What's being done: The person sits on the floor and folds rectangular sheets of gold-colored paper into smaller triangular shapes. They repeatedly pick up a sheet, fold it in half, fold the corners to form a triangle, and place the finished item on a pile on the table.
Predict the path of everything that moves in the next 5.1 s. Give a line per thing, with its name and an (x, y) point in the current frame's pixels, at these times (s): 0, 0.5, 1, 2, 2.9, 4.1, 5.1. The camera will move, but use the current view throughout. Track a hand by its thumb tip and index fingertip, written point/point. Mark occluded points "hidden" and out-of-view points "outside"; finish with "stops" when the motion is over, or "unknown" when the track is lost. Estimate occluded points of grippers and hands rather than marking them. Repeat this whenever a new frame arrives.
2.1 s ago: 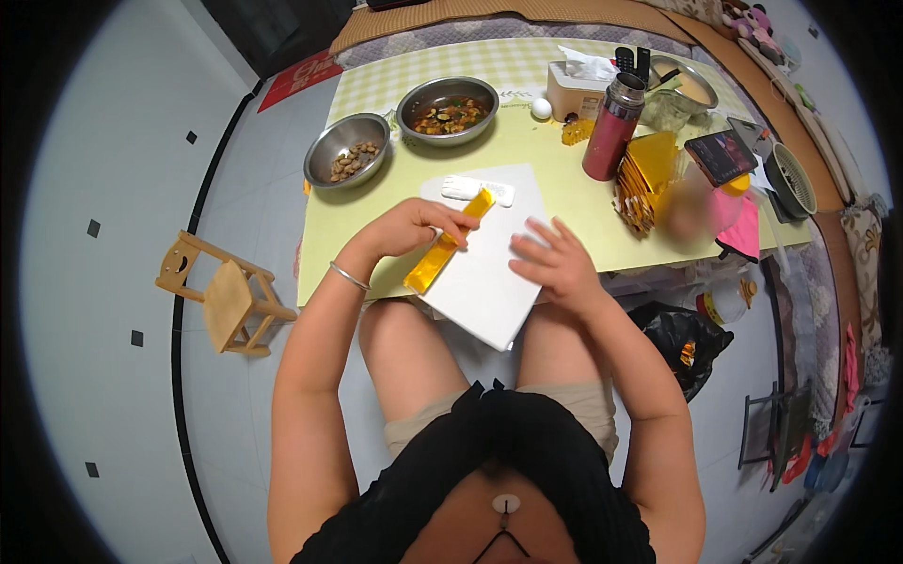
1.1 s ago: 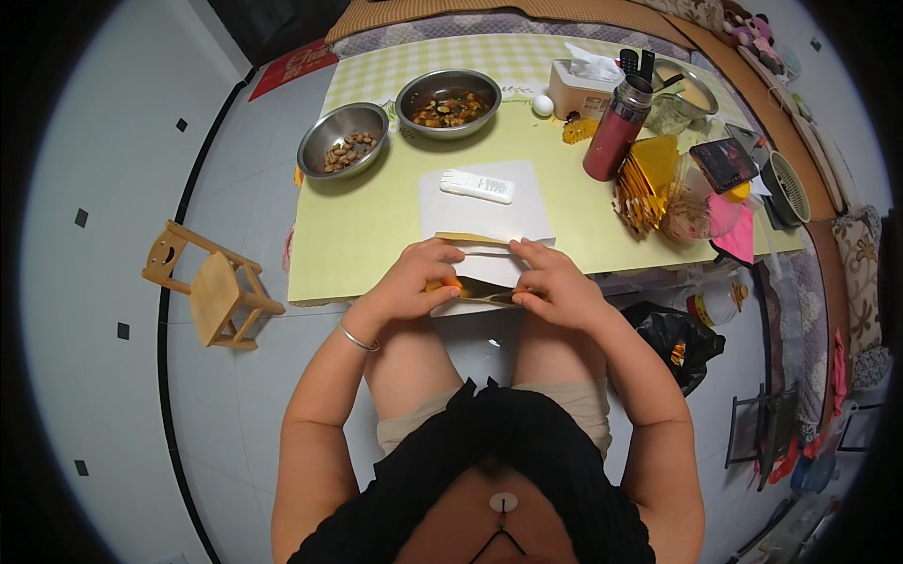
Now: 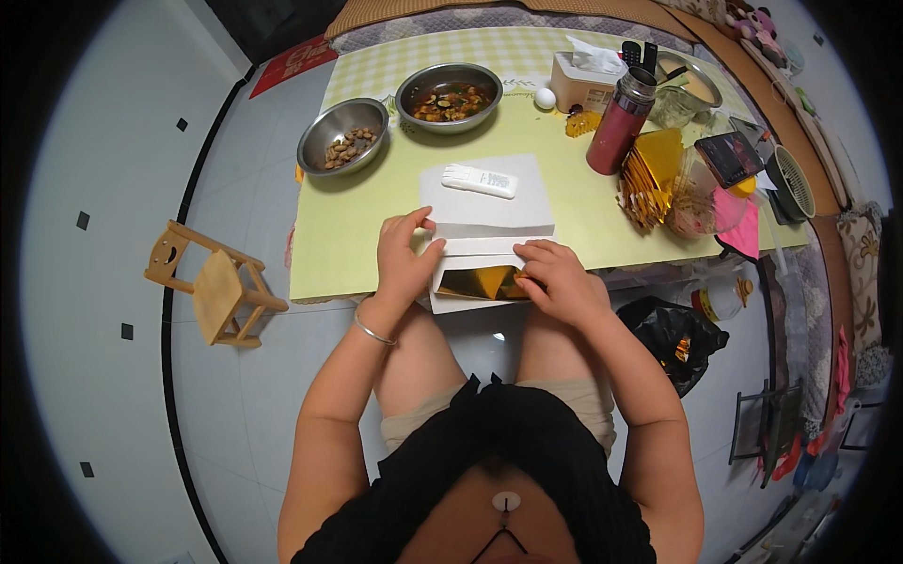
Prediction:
gold foil paper sheet with white back: (484, 265) (486, 262) (489, 260) (491, 262) (489, 237) (474, 237) (474, 241)
stack of white-backed paper sheets: (487, 214) (487, 214) (487, 214) (487, 214) (492, 275) (490, 220) (490, 220)
left hand: (442, 246)/(428, 205) (451, 252)/(440, 227) (505, 319)/(492, 261) (494, 327)/(488, 262) (460, 296)/(446, 238) (484, 252)/(473, 260) (472, 270)/(460, 255)
right hand: (522, 283)/(526, 277) (521, 252)/(530, 248) (530, 246)/(542, 247) (507, 305)/(508, 253) (531, 274)/(535, 234) (515, 241)/(528, 240) (488, 311)/(475, 251)

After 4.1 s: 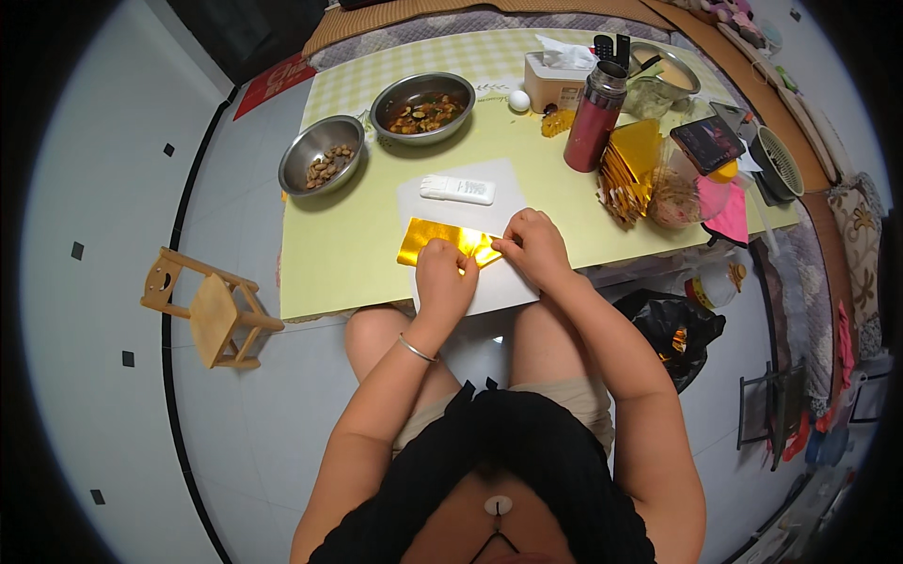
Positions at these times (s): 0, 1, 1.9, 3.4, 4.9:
gold foil paper sheet with white back: (457, 245) (457, 249) (463, 263) (472, 264) (477, 270)
left hand: (467, 259)/(457, 268) (457, 278)/(444, 264) (438, 291)/(440, 285) (430, 271)/(421, 273) (453, 270)/(441, 252)
right hand: (499, 246)/(511, 244) (477, 317)/(459, 259) (475, 300)/(476, 278) (468, 279)/(464, 259) (495, 243)/(478, 233)

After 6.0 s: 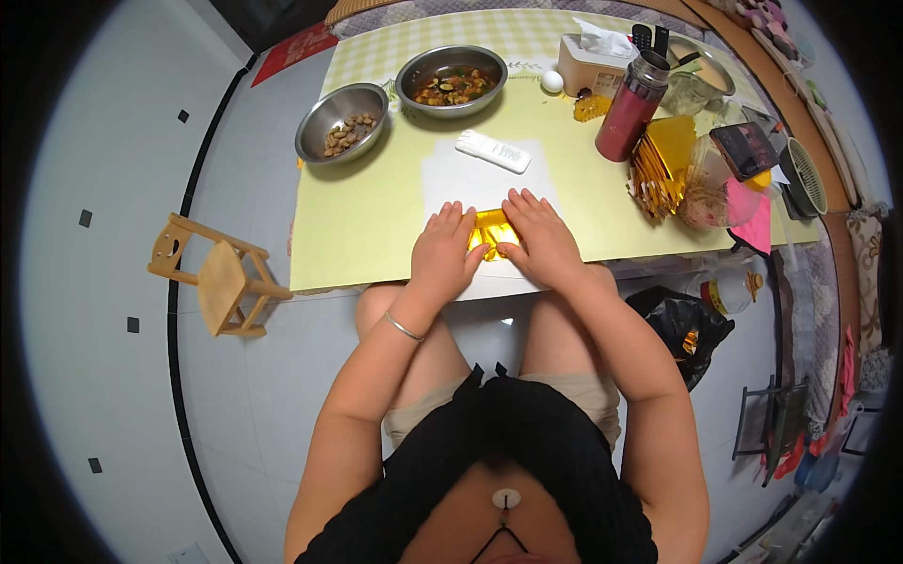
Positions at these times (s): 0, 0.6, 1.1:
gold foil paper sheet with white back: (491, 233) (491, 235) (488, 256)
left hand: (480, 245)/(469, 212) (483, 273)/(470, 219) (462, 270)/(466, 235)
right hand: (502, 242)/(507, 201) (499, 263)/(508, 203) (519, 263)/(508, 232)

